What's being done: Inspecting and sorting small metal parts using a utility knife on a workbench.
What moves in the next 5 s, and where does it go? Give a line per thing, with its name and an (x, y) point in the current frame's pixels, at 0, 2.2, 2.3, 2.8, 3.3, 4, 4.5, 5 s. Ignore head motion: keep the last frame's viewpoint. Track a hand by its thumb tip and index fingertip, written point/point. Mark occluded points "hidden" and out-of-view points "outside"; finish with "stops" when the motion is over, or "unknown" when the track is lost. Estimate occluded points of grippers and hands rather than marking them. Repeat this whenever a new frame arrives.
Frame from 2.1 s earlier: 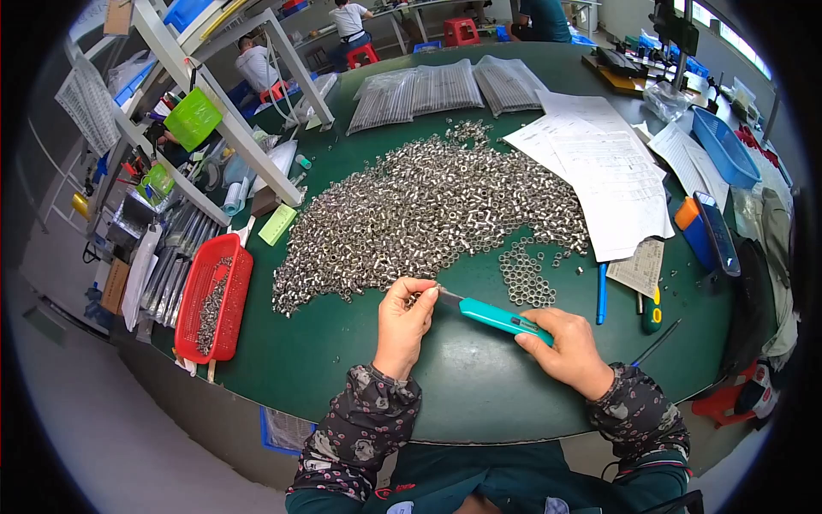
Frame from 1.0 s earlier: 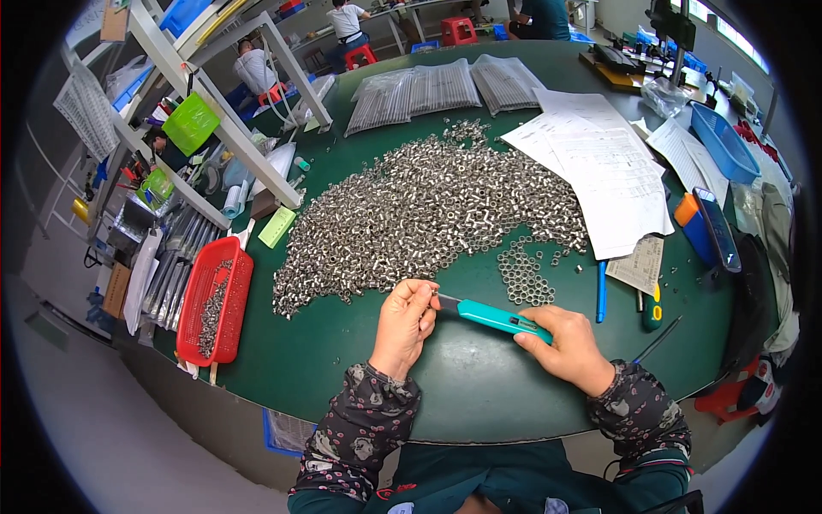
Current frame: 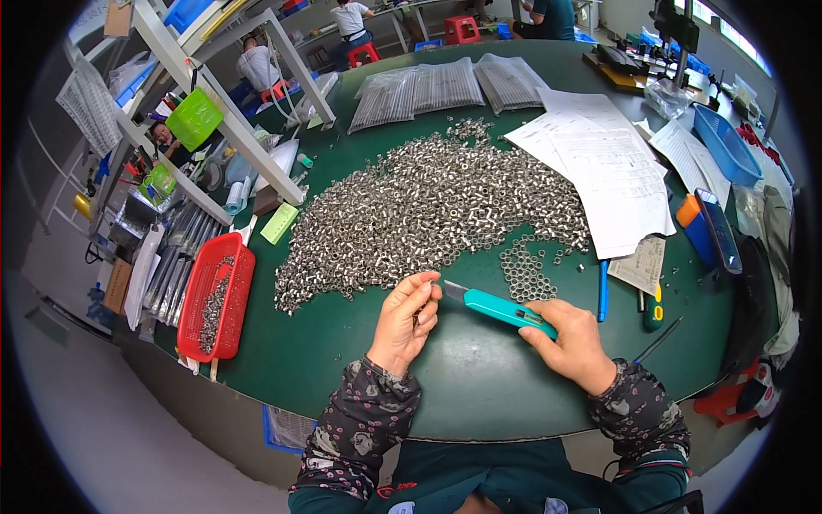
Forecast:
teal utility knife: (501, 310) (541, 257) (542, 257) (528, 265) (503, 305) (496, 316) stops
left hand: (421, 277)/(433, 280) (488, 276)/(483, 262) (488, 276)/(484, 260) (487, 270)/(479, 264) (420, 282)/(430, 274) (429, 287)/(436, 283) (430, 287)/(438, 287) (430, 287)/(438, 293)
right hand: (525, 331)/(530, 309) (556, 292)/(558, 276) (556, 292)/(557, 276) (545, 299)/(549, 282) (524, 326)/(528, 307) (518, 336)/(518, 322) (520, 333)/(524, 317) (521, 334)/(526, 313)

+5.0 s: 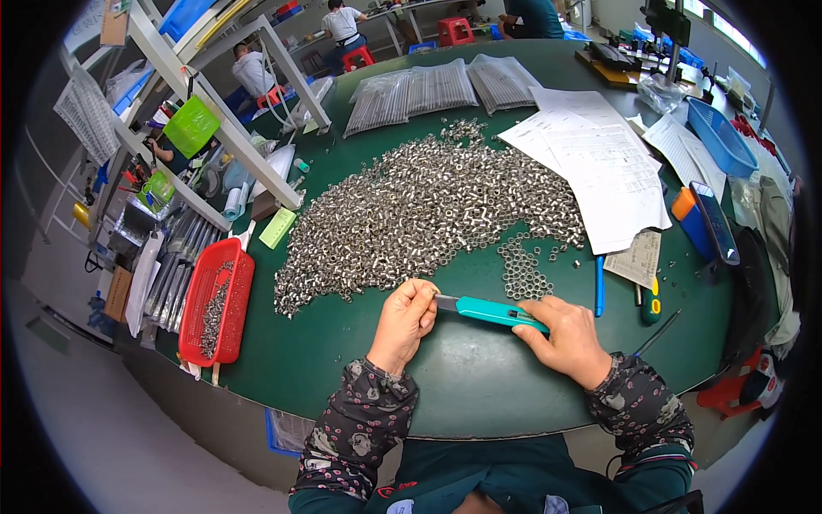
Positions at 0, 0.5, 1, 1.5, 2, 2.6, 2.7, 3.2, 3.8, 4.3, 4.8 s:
teal utility knife: (493, 312) (493, 313) (491, 313) (494, 316) (494, 317) (493, 313) (492, 313) (493, 313) (492, 316) (491, 316) (502, 294)
handful of small metal rings: (430, 298) (430, 300) (428, 299) (428, 298) (430, 299) (431, 300) (431, 301) (432, 301) (428, 306) (428, 317) (410, 300)
left hand: (428, 287)/(435, 293) (427, 287)/(433, 297) (425, 287)/(431, 297) (425, 286)/(433, 287) (428, 289)/(436, 290) (427, 287)/(436, 295) (428, 287)/(436, 296) (429, 287)/(433, 299) (428, 287)/(425, 308) (434, 299)/(425, 318) (404, 278)/(417, 293)
right hand: (519, 330)/(524, 310) (520, 330)/(524, 309) (521, 331)/(525, 309) (518, 333)/(521, 313) (517, 334)/(519, 318) (520, 330)/(524, 308) (520, 330)/(523, 309) (523, 330)/(527, 304) (523, 332)/(527, 307) (529, 329)/(528, 301) (535, 319)/(538, 292)

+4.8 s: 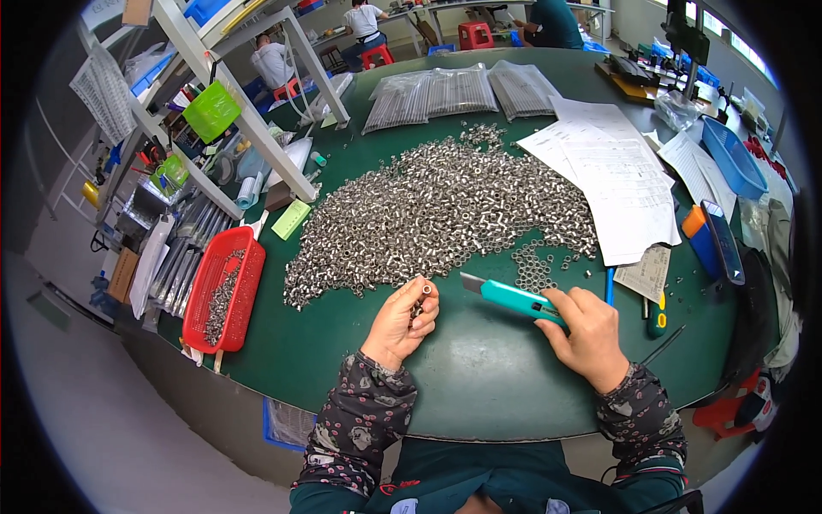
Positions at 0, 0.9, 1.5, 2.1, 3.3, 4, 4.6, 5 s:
teal utility knife: (515, 298) (507, 314) (505, 317) (508, 313) (510, 309) (509, 318) stops
handful of small metal rings: (423, 298) (433, 287) (439, 292) stops
left hand: (418, 276)/(431, 292) (430, 282)/(442, 276) (439, 289)/(444, 282) (440, 288)/(445, 283) (439, 288)/(444, 280) (448, 295)/(449, 286) stops
right hand: (545, 325)/(550, 298) (530, 336)/(535, 313) (526, 338)/(529, 322) (531, 334)/(537, 315) (532, 332)/(537, 310) (528, 339)/(532, 324) (530, 338)/(533, 321) (530, 335)/(537, 317)

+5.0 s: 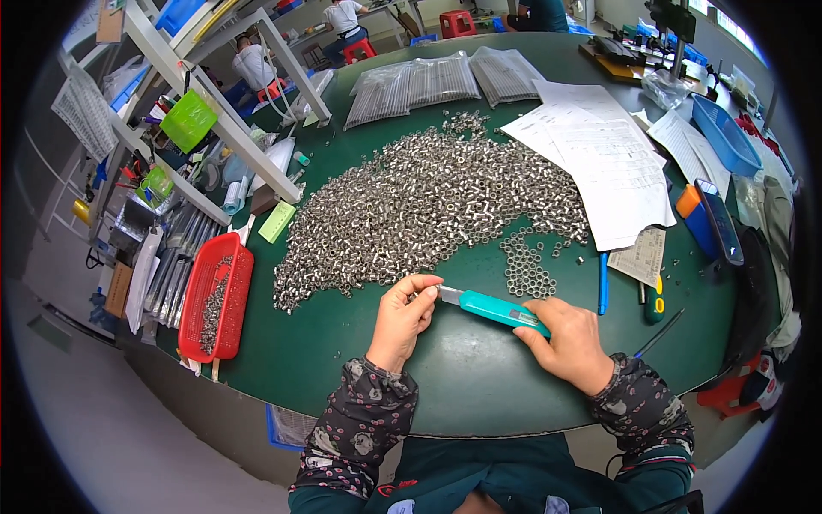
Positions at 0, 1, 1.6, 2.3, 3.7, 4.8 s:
teal utility knife: (496, 310) (502, 298) (496, 313) (538, 251) (503, 298) (502, 302)
handful of small metal rings: (430, 292) (426, 289) (430, 292) (428, 309) (424, 293) (436, 286)
right hand: (523, 328)/(529, 309) (528, 323)/(534, 301) (520, 333)/(521, 317) (553, 287)/(556, 274) (525, 318)/(528, 303) (526, 320)/(531, 300)

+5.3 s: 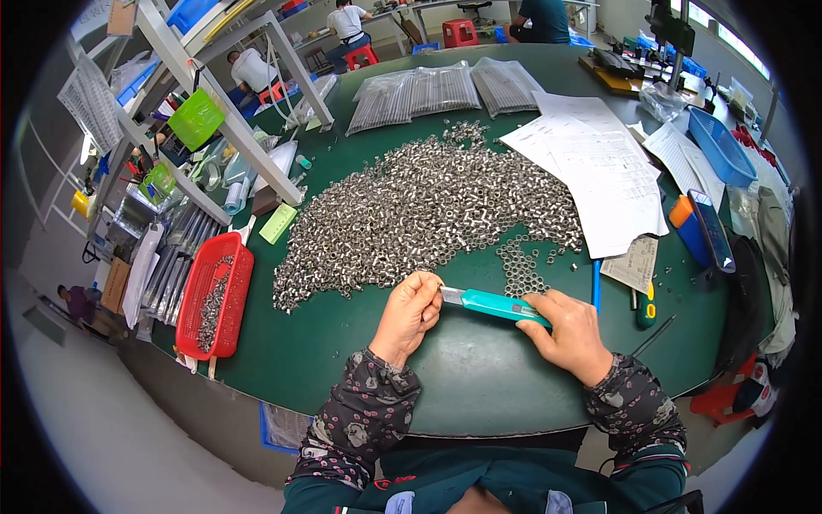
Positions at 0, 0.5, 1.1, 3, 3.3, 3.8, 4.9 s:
left hand: (431, 279)/(439, 285) (432, 280)/(436, 289) (433, 286)/(424, 304) (433, 290)/(437, 283) (432, 291)/(437, 285) (431, 288)/(438, 285) (420, 277)/(432, 275)
right hand: (523, 323)/(529, 301) (522, 326)/(527, 303) (526, 328)/(528, 304) (521, 331)/(520, 318) (524, 326)/(527, 307) (529, 320)/(533, 295) (522, 330)/(528, 307)

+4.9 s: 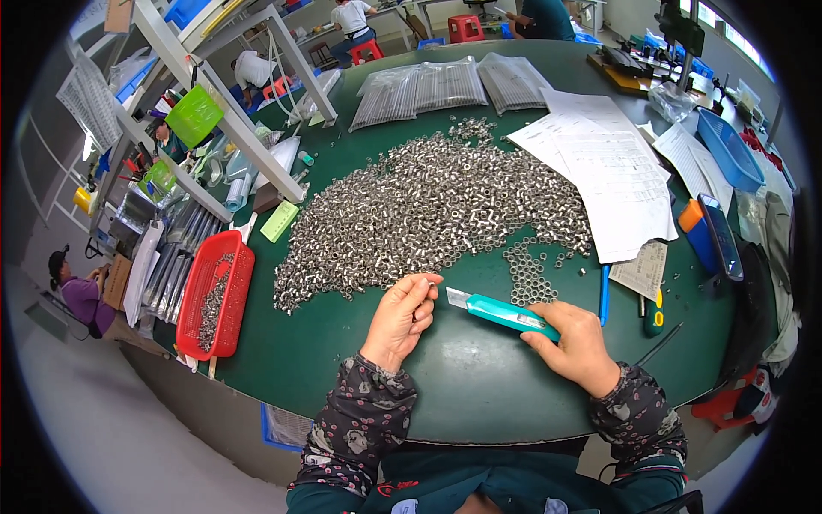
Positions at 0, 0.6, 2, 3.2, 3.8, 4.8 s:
left hand: (423, 280)/(436, 278) (433, 288)/(439, 289) (432, 287)/(435, 285) (432, 288)/(438, 279) (438, 292)/(442, 284) (436, 293)/(440, 289)

